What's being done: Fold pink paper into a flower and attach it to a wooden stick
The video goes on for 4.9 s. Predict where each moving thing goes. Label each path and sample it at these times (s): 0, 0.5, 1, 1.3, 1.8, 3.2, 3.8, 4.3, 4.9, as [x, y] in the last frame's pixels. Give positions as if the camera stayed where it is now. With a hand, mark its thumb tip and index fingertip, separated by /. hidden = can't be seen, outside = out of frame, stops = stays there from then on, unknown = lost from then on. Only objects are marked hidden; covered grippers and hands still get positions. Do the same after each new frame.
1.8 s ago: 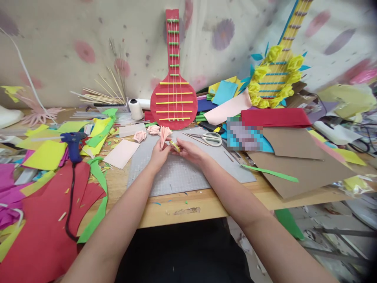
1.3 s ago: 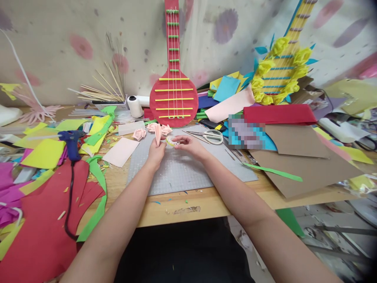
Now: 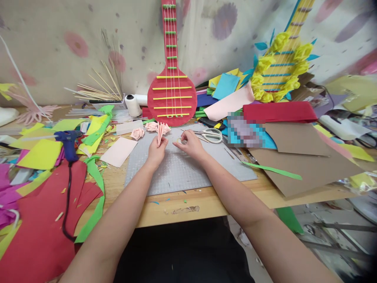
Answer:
folded pink paper flower: [160, 134] [163, 134] [172, 140] stops
small yellow and white spool: [181, 141] [187, 136] [184, 137] [185, 135] [188, 134] [181, 142] [182, 144] hidden hidden
left hand: [169, 140]/[165, 141] [169, 136]/[170, 139] [177, 144]/[179, 149] [177, 142]/[182, 151] [175, 140]/[171, 143] [172, 141]/[168, 144] [173, 141]/[167, 144] [174, 141]/[169, 144] [174, 141]/[171, 143]
right hand: [174, 143]/[180, 142] [180, 136]/[180, 137] [172, 141]/[179, 137] [174, 139]/[181, 136] [179, 132]/[184, 133] [173, 142]/[176, 145] [172, 143]/[178, 145] [176, 143]/[177, 145] [175, 143]/[176, 144]

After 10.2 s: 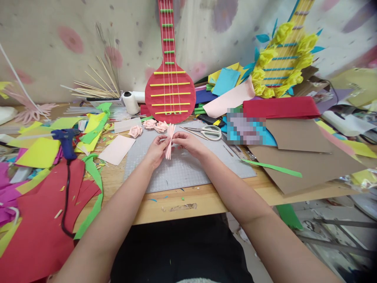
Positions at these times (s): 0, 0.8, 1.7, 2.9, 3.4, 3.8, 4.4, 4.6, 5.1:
folded pink paper flower: [170, 141] [169, 139] [169, 142] [166, 142] [163, 132] [158, 136] [152, 137] [154, 136] [162, 136]
small yellow and white spool: hidden hidden [179, 139] [176, 138] [171, 136] [169, 141] [160, 151] stops
white-handled scissors: [206, 132] [206, 132] [206, 132] [206, 132] [206, 132] [204, 131] [200, 139] [192, 141] [184, 142]
left hand: [172, 138]/[168, 138] [168, 136]/[170, 138] [169, 135]/[169, 139] [171, 137]/[167, 142] [169, 131]/[167, 130] [162, 135]/[164, 132] [156, 141]/[160, 141] [156, 140]/[160, 140] [159, 141]/[165, 138]
right hand: [171, 141]/[173, 141] [170, 140]/[175, 135] [175, 132]/[177, 136] [173, 135]/[176, 137] [173, 136]/[177, 138] [207, 132]/[205, 127] [200, 142]/[199, 135] [192, 145]/[192, 139] [186, 146]/[187, 142]

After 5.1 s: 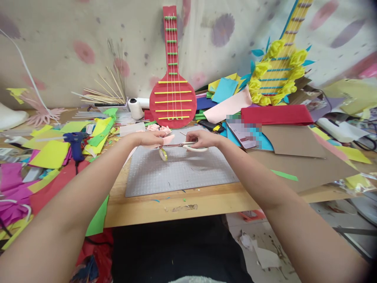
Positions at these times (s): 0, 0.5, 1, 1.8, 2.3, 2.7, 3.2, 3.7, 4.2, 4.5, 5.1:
small yellow and white spool: [163, 154] [164, 155] [162, 153] [173, 143] [176, 144] [179, 144] [203, 120] [202, 125] stops
white-handled scissors: [186, 145] [186, 145] [206, 136] [208, 140] stops
left hand: [162, 145]/[167, 141] [164, 146]/[166, 145] [162, 142]/[165, 141] [167, 137]/[166, 136] [171, 141]/[165, 140] [173, 142]/[165, 141] [157, 135]/[165, 139] [163, 136]/[163, 136] [165, 138]/[163, 137] [167, 138]/[165, 138] [171, 141]/[169, 143]
right hand: [188, 150]/[188, 146] [187, 149]/[189, 145] [207, 139]/[210, 135] [169, 146]/[174, 141] [169, 147]/[174, 141] [170, 147]/[177, 140] [202, 124]/[202, 120] [179, 135]/[180, 132] [169, 141]/[174, 138] [168, 142]/[175, 137] [170, 142]/[178, 138]

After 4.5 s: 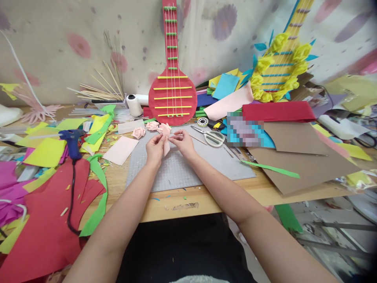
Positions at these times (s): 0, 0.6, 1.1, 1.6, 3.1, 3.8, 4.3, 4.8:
folded pink paper flower: [166, 140] [168, 140] [168, 135] [171, 136] [172, 144] stops
left hand: [166, 136]/[165, 135] [171, 139]/[169, 141] [167, 141]/[166, 143] [168, 142]/[167, 145] [170, 142]/[170, 140] [169, 141]/[169, 142] [175, 145]/[171, 139] [174, 145]/[173, 137]

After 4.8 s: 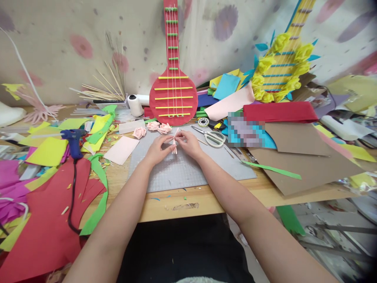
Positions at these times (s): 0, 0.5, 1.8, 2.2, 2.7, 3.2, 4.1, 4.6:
left hand: [174, 145]/[174, 137] [171, 144]/[171, 140] [172, 145]/[171, 143] [171, 146]/[172, 146] [170, 147]/[171, 148] [172, 147]/[171, 146] [162, 145]/[163, 145] [160, 146]/[160, 146]
right hand: [176, 138]/[175, 139] [173, 142]/[172, 142] [174, 144]/[173, 142] [173, 147]/[174, 145] [173, 148]/[175, 147] [176, 146]/[175, 146] [182, 143]/[180, 143] [183, 142]/[180, 142]

